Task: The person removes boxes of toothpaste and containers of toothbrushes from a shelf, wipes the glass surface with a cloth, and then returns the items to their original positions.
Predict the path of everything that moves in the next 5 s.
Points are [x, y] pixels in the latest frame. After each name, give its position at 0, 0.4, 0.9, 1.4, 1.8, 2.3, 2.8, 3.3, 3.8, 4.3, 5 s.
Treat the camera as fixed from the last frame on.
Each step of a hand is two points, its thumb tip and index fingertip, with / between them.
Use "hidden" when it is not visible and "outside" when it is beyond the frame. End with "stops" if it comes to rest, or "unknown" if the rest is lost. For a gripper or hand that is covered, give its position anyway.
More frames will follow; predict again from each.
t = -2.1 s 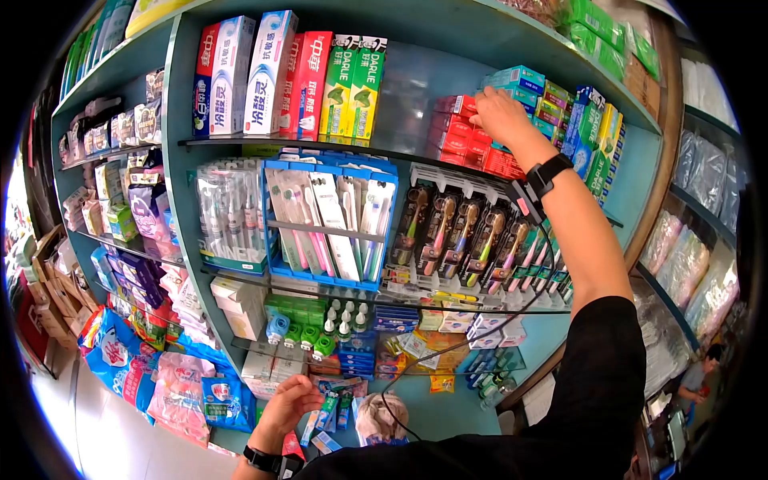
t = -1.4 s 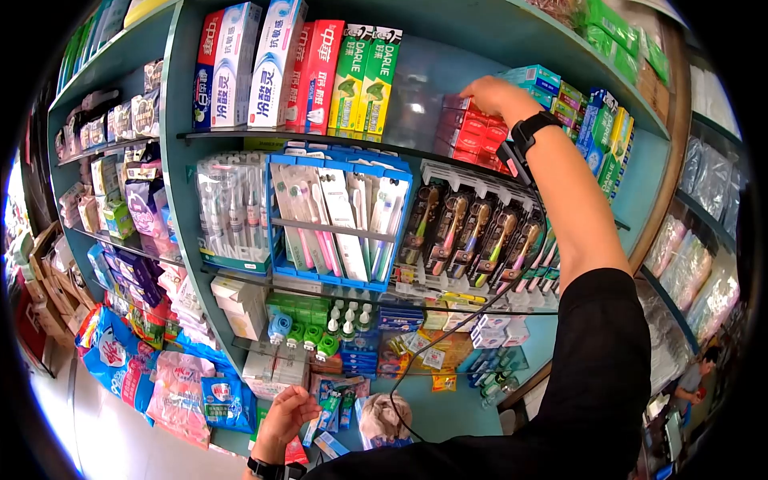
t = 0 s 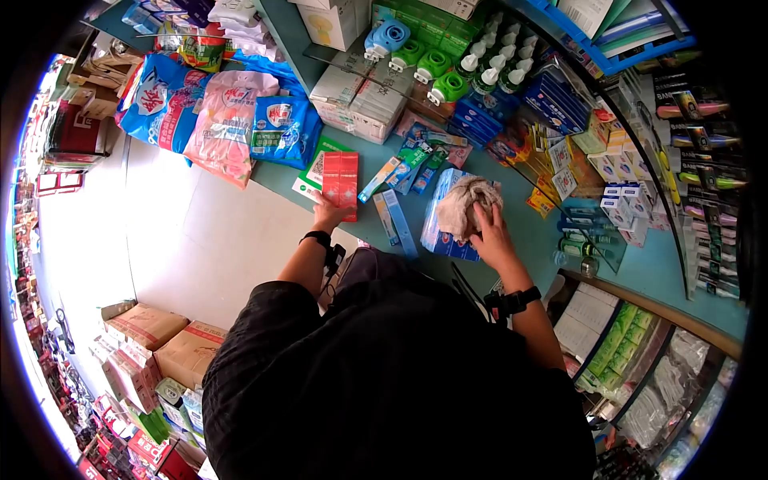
red Colgate toothpaste twin pack: [340, 185] [338, 178] [399, 182] [472, 223] [440, 219] [454, 218] [499, 263] [517, 281] [551, 271] [594, 286] [651, 237]
beige cleaning cloth: [468, 205] [468, 204] [481, 223] [572, 271] [572, 271] [569, 281] [596, 276] [603, 308] [606, 349] [603, 375] [649, 413]
left hand: [354, 209]/[312, 188] [358, 210]/[319, 181] [391, 233]/[370, 171] [462, 225]/[463, 196] [429, 220]/[431, 197] [446, 233]/[448, 196] [500, 277]/[505, 233] [509, 305]/[520, 257] [544, 266]/[549, 232] [583, 272]/[592, 234] [618, 220]/[617, 187]
right hand: [473, 236]/[477, 202] [472, 236]/[477, 203] [477, 208]/[488, 179] [508, 221]/[493, 190] [491, 217]/[517, 195] [550, 236]/[546, 230] [543, 196]/[554, 181] [567, 217]/[545, 188] [613, 246]/[586, 211] [626, 249]/[608, 215] [566, 314]/[587, 295]

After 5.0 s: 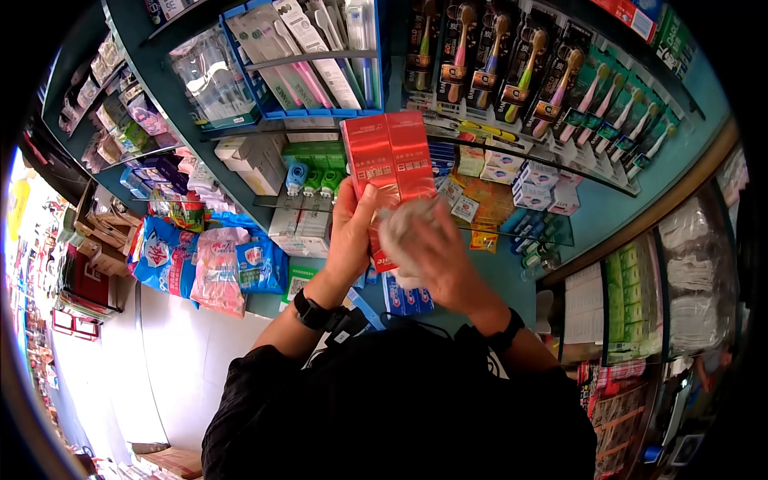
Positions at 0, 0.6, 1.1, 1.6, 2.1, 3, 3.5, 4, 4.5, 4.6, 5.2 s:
red Colgate toothpaste twin pack: [390, 174] [377, 179] [391, 183] [405, 217] [441, 209] [382, 202] [366, 208] [367, 203] [390, 117] [403, 78] hidden
beige cleaning cloth: [408, 234] [419, 279] [430, 281] [479, 259] [510, 193] [405, 283] [414, 298] [409, 290] stops
left hand: [369, 185]/[376, 173] [342, 176]/[357, 156] [388, 221]/[378, 188] [361, 212]/[349, 188] [389, 230]/[384, 218] [375, 226]/[380, 209] [356, 226]/[367, 219] [357, 233]/[359, 214] [367, 149]/[393, 129] [362, 109]/[403, 95] outside
right hand: [414, 266]/[403, 240] [451, 230]/[427, 197] [477, 193]/[467, 170] [495, 187]/[476, 170] [540, 183]/[503, 159] [414, 264]/[422, 224] [399, 275]/[402, 253] [428, 227]/[426, 213] [423, 227]/[400, 189] [443, 191]/[404, 164] unknown

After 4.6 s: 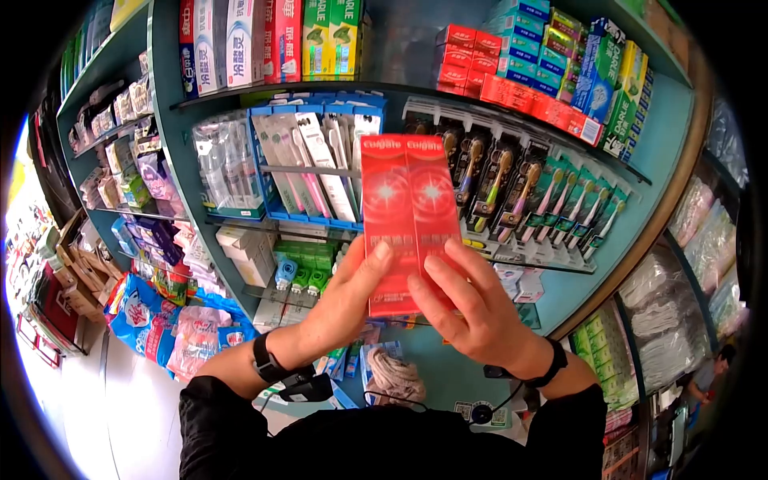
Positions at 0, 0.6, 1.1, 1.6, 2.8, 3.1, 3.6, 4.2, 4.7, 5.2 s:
red Colgate toothpaste twin pack: [409, 220] [493, 22] [466, 12] [462, 15] outside outside outside [462, 19] [456, 28] [470, 27]
left hand: [382, 242]/[405, 228] [430, 88]/[424, 79] [397, 129]/[400, 78] [394, 129]/[398, 77] [305, 2]/outside outside [405, 69]/[393, 10] [376, 123]/[379, 74] [370, 122]/[380, 74] [369, 122]/[381, 74]
right hand: [432, 299]/[410, 283] [540, 74]/[553, 14] [477, 22]/outside [479, 20]/outside [513, 50]/outside unknown

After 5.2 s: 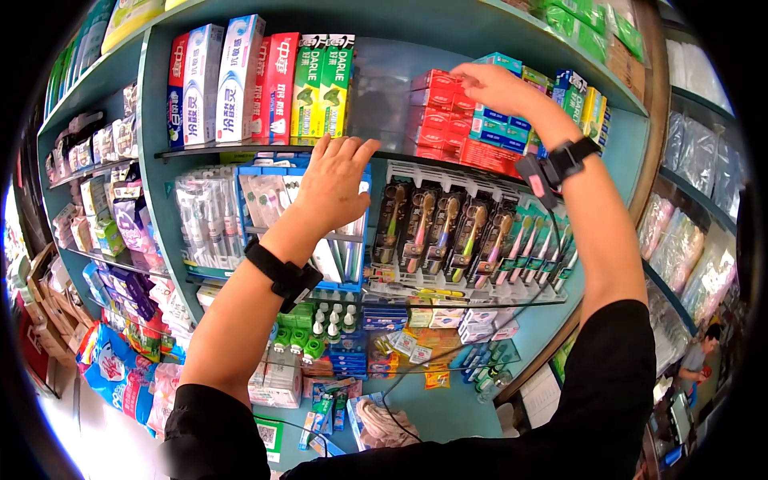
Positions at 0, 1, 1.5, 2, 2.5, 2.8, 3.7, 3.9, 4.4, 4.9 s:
single red Colgate toothpaste box: [498, 160] [504, 149] [478, 153] [514, 95] [477, 52] [465, 62] [452, 68] [461, 68] stops
blue and green Darlie toothpaste box: [569, 98] [569, 98] [569, 98] [569, 98] [569, 98] [569, 98] [569, 98] [569, 98] [569, 98] [560, 128]
left hand: [361, 189]/[375, 142] [408, 175]/[387, 111] [414, 152]/[399, 117] [418, 161]/[395, 108] [381, 183]/[378, 145] [380, 185]/[377, 145] stops
right hand: [468, 92]/[451, 74] [532, 175]/[529, 137] [537, 179]/[531, 122] [573, 109]/[573, 76] [489, 67]/[493, 34] [473, 72]/[475, 46] [471, 83]/[458, 63] [488, 78]/[477, 58] [520, 95]/[511, 68] [548, 141]/[579, 129]

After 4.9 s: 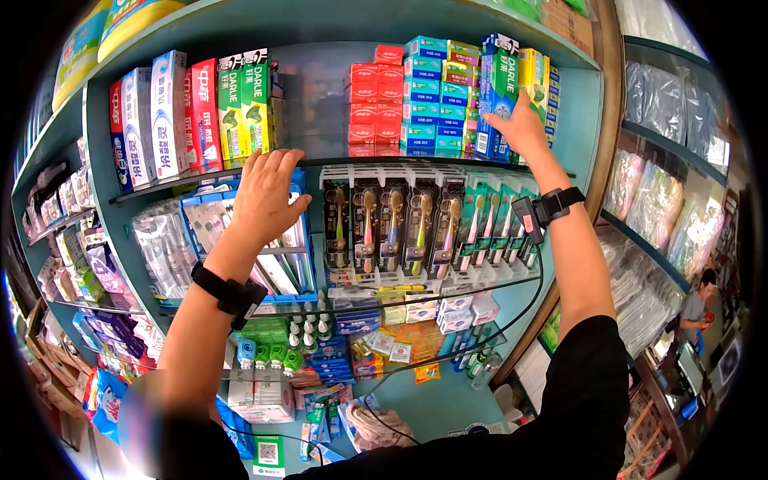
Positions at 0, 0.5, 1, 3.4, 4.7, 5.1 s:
beige cleaning cloth: [379, 428] [379, 428] [379, 428] [379, 428] [362, 423] [364, 423]
blue and green Darlie toothpaste box: [498, 97] [477, 92] stops
yellow and green Darlie toothpaste box: [533, 86] [533, 86] [529, 108] hidden [511, 100] [511, 100]
left hand: [301, 195]/[299, 154] [302, 195]/[300, 153] [301, 195]/[300, 153] [378, 453]/[387, 451] [305, 367]/[316, 371] [232, 218]/[239, 198]
right hand: [486, 113]/[521, 95] [463, 113]/[492, 95] [526, 116]/[549, 108] [520, 139]/[540, 130] [365, 439]/[364, 409] [367, 436]/[368, 410]

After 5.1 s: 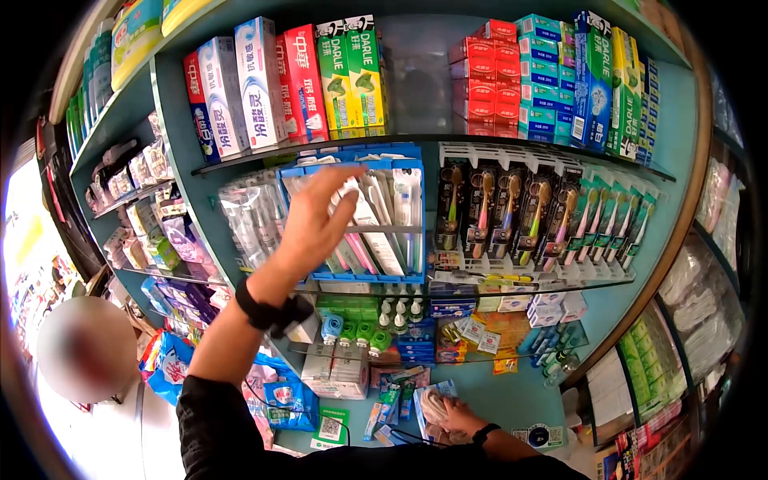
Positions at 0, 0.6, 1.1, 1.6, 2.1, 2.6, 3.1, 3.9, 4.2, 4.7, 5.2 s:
green Darlie toothpaste twin pack: [350, 74] [350, 74] [350, 74] [350, 74] [354, 74] [356, 70] [386, 38] [346, 320] [320, 336] [331, 388] [332, 409]
left hand: [351, 192]/[360, 171] [366, 101]/[336, 84] [360, 105]/[336, 91] [357, 107]/[335, 95] [348, 108]/[332, 97] [338, 108]/[323, 92] [325, 109]/[310, 89] [369, 349]/[301, 301] [345, 358]/[284, 331] [346, 402]/[300, 380] [333, 413]/[317, 397]
right hand: [437, 424]/[444, 398] [445, 404]/[441, 386] [510, 211]/[473, 181] [360, 26]/[373, 2] [324, 32]/[333, 20] [338, 27]/[336, 11] outside [332, 313]/[320, 282] [310, 342]/[302, 316] [321, 388]/[315, 370] [333, 409]/[322, 396]

